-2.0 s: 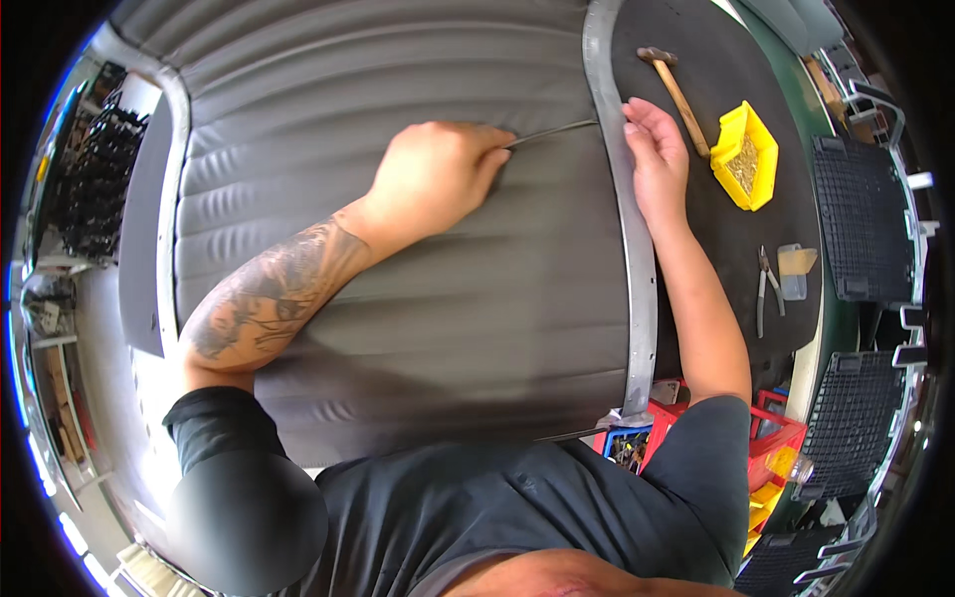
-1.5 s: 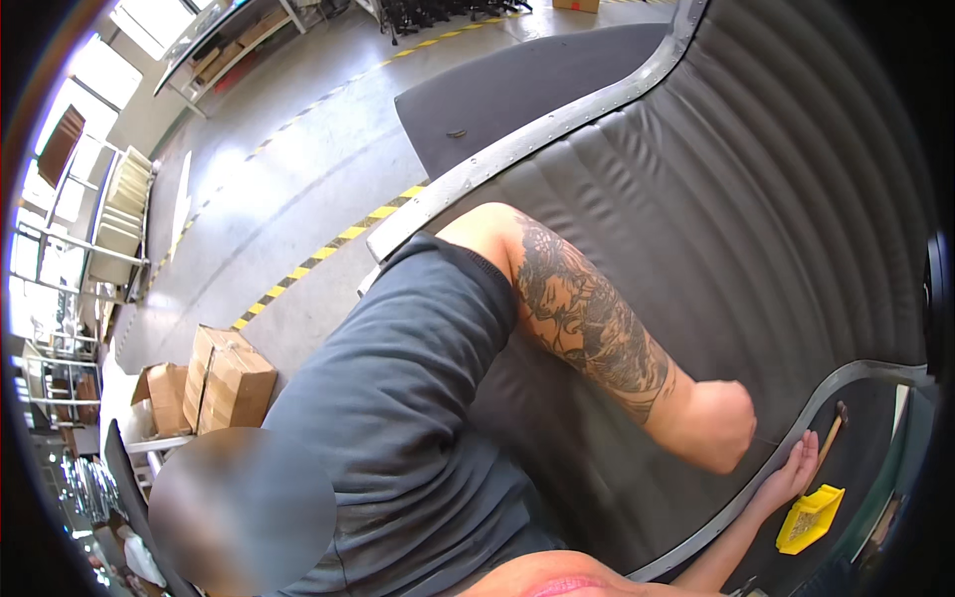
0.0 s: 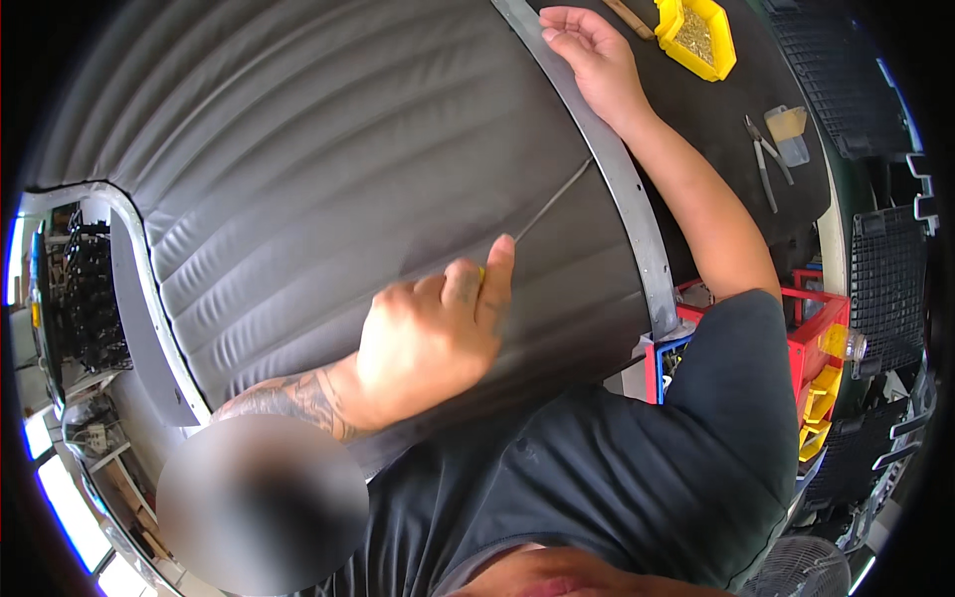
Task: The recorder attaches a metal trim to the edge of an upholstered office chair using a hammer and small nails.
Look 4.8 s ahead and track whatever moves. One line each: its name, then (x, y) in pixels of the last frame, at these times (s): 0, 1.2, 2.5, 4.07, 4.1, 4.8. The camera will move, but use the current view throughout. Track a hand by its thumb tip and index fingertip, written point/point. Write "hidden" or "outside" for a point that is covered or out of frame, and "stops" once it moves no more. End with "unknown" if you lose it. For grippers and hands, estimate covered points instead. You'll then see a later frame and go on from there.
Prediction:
yellow-handled awl: (522, 233) (538, 269) outside stops
left hand: (462, 290)/(491, 237) (476, 318)/(514, 269) (670, 34)/(663, 30) (687, 20)/(683, 16) (688, 18)/(684, 15) (666, 11)/(663, 11)
right hand: (546, 30)/(541, 17) (545, 29)/(542, 14) (556, 3)/outside (555, 22)/(550, 9) (556, 22)/(552, 8) (554, 13)/outside

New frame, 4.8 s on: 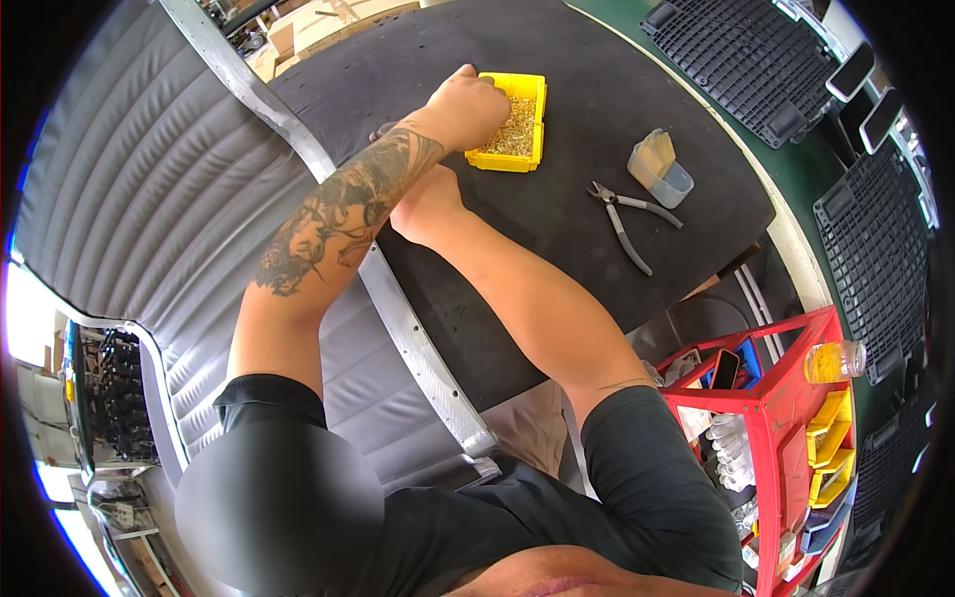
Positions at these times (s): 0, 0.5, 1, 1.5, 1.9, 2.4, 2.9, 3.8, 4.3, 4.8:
wooden-handled hammer: (397, 146) (397, 146) (397, 146) (397, 146) (388, 155) (379, 167) (374, 167) (348, 97) (411, 171) (287, 221)
small bunch of brass nails: hidden hidden (510, 103) (484, 104) (461, 106) (337, 187) (351, 181) (303, 164) stops
left hand: (492, 120)/(493, 121) (501, 120)/(500, 117) (514, 114)/(507, 107) (514, 115)/(511, 111) (459, 109)/(456, 106) (331, 192)/(334, 190) (348, 188)/(341, 184) (293, 173)/(296, 167) stops
right hand: (385, 180)/(389, 164) (391, 182)/(391, 167) (399, 193)/(401, 171) (388, 177)/(390, 151) (398, 192)/(401, 180) (401, 184)/(401, 168) (404, 179)/(402, 164) (376, 161)/(384, 92) (399, 231)/(404, 148) (380, 206)/(365, 180)

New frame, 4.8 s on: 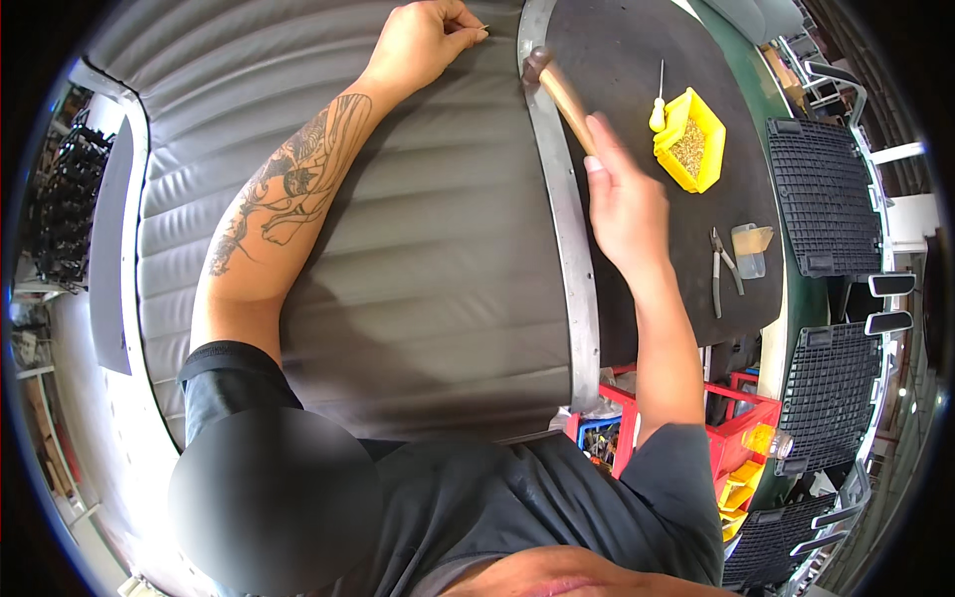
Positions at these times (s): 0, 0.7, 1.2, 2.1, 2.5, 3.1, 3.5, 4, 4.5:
wooden-handled hammer: (571, 110) (614, 139) (610, 137) (599, 149) (614, 164) (613, 163) (626, 164) (609, 164) (617, 173)
small bunch of brass nails: (486, 28) (535, 118) (533, 115) (513, 70) (541, 130) (536, 136) (530, 110) (521, 42) (535, 88)
left hand: (480, 30)/(477, 28) (529, 113)/(528, 106) (525, 112)/(523, 108) (509, 68)/(510, 60) (529, 124)/(537, 119) (533, 130)/(531, 125) (515, 109)/(522, 103) (511, 43)/(520, 34) (530, 89)/(521, 85)
right hand: (625, 159)/(628, 125) (623, 172)/(627, 148) (619, 174)/(624, 149) (619, 203)/(622, 164) (624, 209)/(631, 177) (623, 210)/(629, 178) (649, 217)/(660, 184) (620, 228)/(629, 192) (626, 223)/(636, 193)

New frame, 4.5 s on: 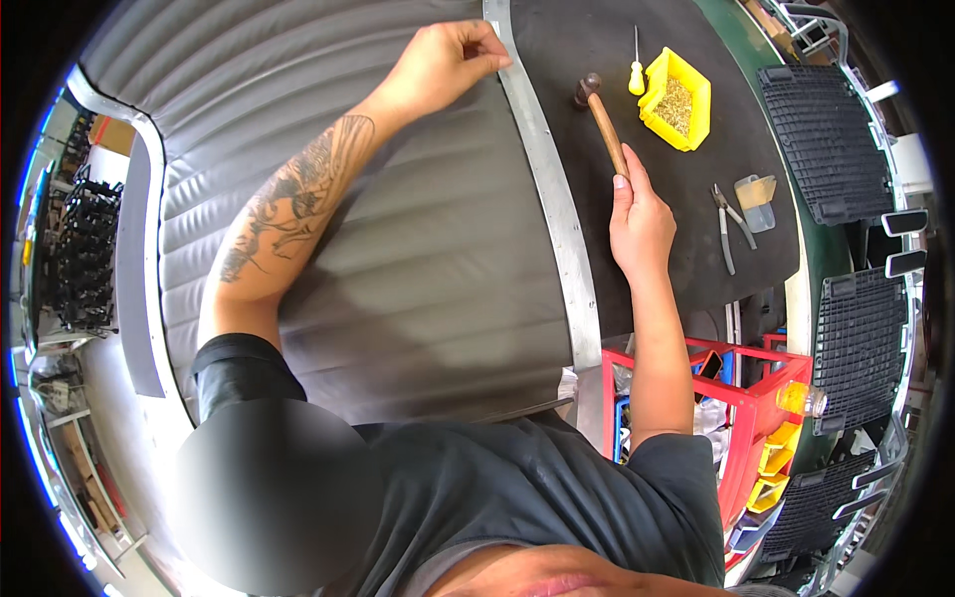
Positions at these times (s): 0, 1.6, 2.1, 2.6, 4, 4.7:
wooden-handled hammer: (607, 133) (855, 386) (628, 138) (620, 96) (620, 96) (816, 134)
small brass nail: hidden hidden hidden (534, 57) (521, 120) hidden
left hand: (504, 60)/(496, 59) (438, 32)/(439, 14) (440, 36)/(440, 21) (435, 37)/(435, 22) (442, 42)/(439, 27) (441, 42)/(437, 26)
right hand: (619, 174)/(624, 145) (820, 301)/(793, 296) (648, 163)/(643, 138) (542, 62)/(542, 60) (533, 121)/(533, 115) (804, 171)/(789, 121)

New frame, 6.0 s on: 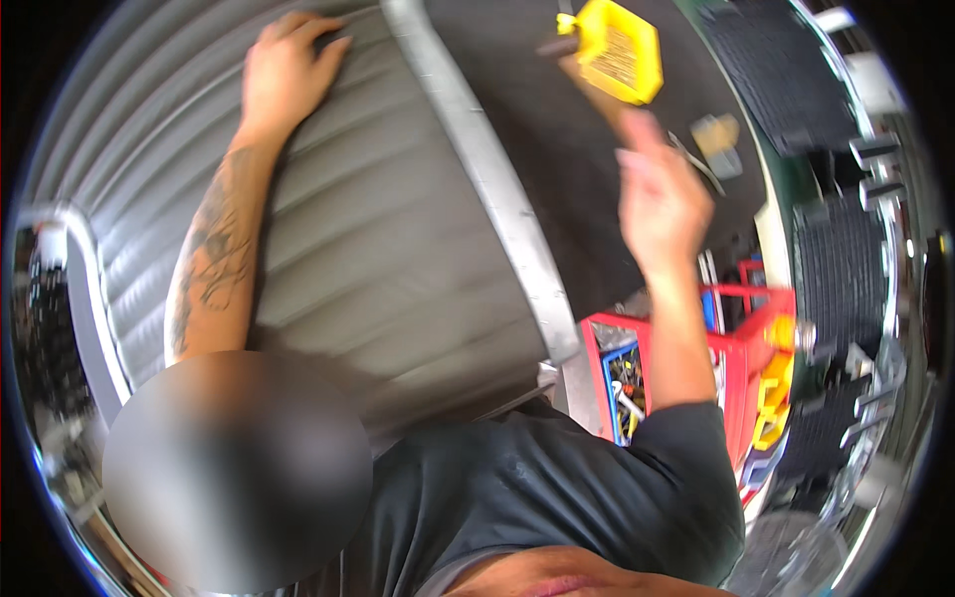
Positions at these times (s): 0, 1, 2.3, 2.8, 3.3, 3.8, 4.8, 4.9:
wooden-handled hammer: (604, 101) (604, 159) stops
gray-handled cutting pliers: (695, 164) (512, 96) (518, 98) (514, 95) (518, 108) (743, 361) (740, 260) (733, 243)
left hand: (338, 37)/(335, 20) (354, 36)/(346, 18) (354, 34)/(346, 18) (355, 34)/(345, 18) (353, 36)/(345, 19) (348, 35)/(345, 16) (608, 44)/(612, 33) (603, 48)/(606, 38)
right hand: (630, 156)/(625, 131) (524, 108)/(508, 70) (527, 109)/(515, 77) (526, 104)/(512, 78) (520, 124)/(509, 93) (722, 378)/(756, 315) (724, 274)/(742, 253) (722, 261)/(746, 238)

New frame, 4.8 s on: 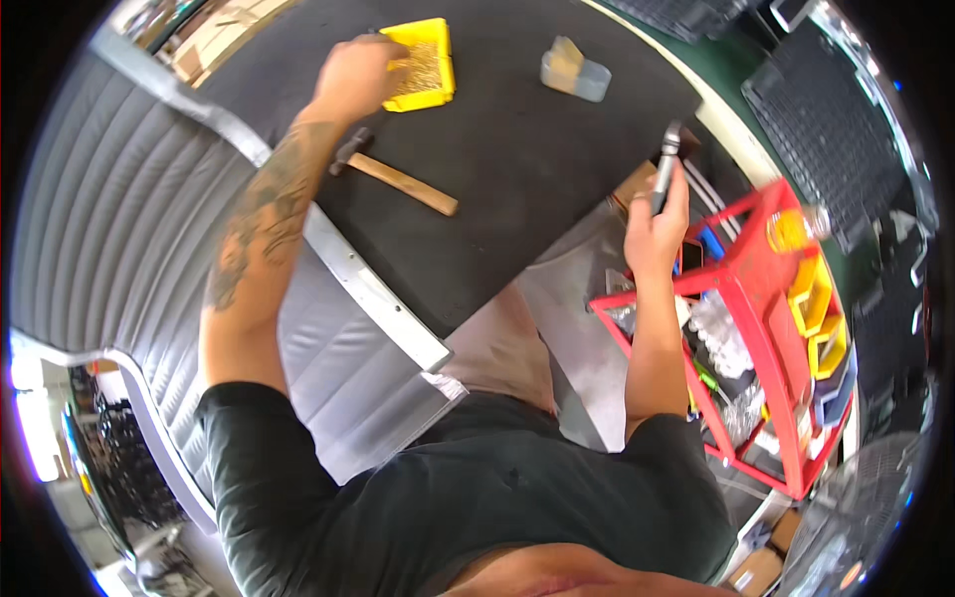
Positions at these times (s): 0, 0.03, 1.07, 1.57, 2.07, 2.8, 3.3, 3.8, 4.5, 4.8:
gray-handled cutting pliers: (664, 172) (639, 160) (519, 119) stops
small brass nail: hidden hidden hidden (265, 187) (300, 197) (299, 198) (301, 202) (310, 165) (286, 198) (297, 219)
small brass nail: hidden hidden hidden hidden (236, 204) (245, 197) (250, 198) (302, 213) stops
left hand: (389, 75)/(392, 63) (396, 78)/(398, 66) (324, 80)/(345, 81) (250, 194)/(274, 193) (228, 203)/(238, 209) (238, 202)/(248, 201) (249, 209)/(252, 210) (300, 217)/(294, 212) (294, 219)/(288, 215) (299, 225)/(293, 221)
right hand: (639, 198)/(654, 164) (622, 186)/(640, 146) (492, 121)/(494, 101) (265, 192)/(272, 175) (299, 191)/(303, 187) (301, 194)/(302, 192) (302, 197)/(301, 192) (309, 162)/(315, 154) (287, 189)/(290, 188) (304, 211)/(306, 207)

